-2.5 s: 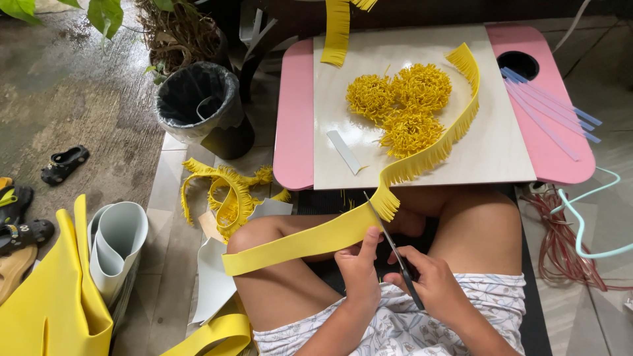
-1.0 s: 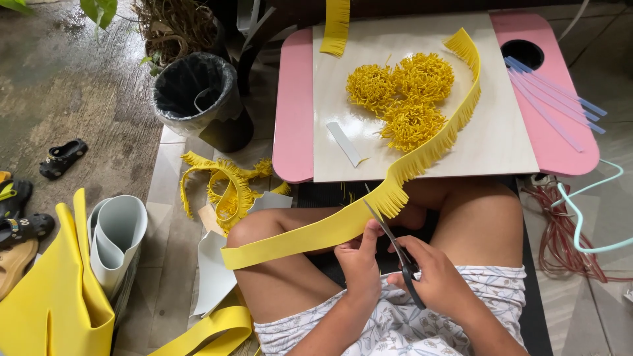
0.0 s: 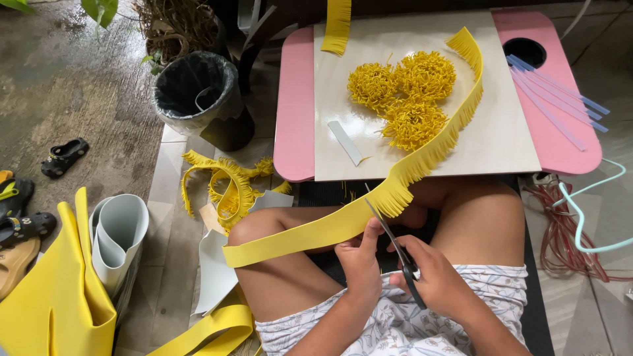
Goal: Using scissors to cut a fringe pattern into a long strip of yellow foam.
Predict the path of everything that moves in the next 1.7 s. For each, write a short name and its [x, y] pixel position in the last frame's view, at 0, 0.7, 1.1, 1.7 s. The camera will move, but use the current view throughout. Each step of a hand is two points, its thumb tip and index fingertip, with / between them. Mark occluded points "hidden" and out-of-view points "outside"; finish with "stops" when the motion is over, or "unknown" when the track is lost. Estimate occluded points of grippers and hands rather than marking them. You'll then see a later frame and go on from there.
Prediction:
long yellow foam strip: [372, 204] [371, 203] [377, 206] [416, 222]
black-handled scissors: [399, 251] [398, 248] [398, 252] [426, 251]
left hand: [374, 223]/[372, 219] [375, 222]/[372, 220] [373, 225]/[371, 223] [412, 243]/[414, 250]
right hand: [387, 279]/[390, 252] [386, 273]/[392, 261] [394, 276]/[391, 265] [427, 271]/[406, 253]

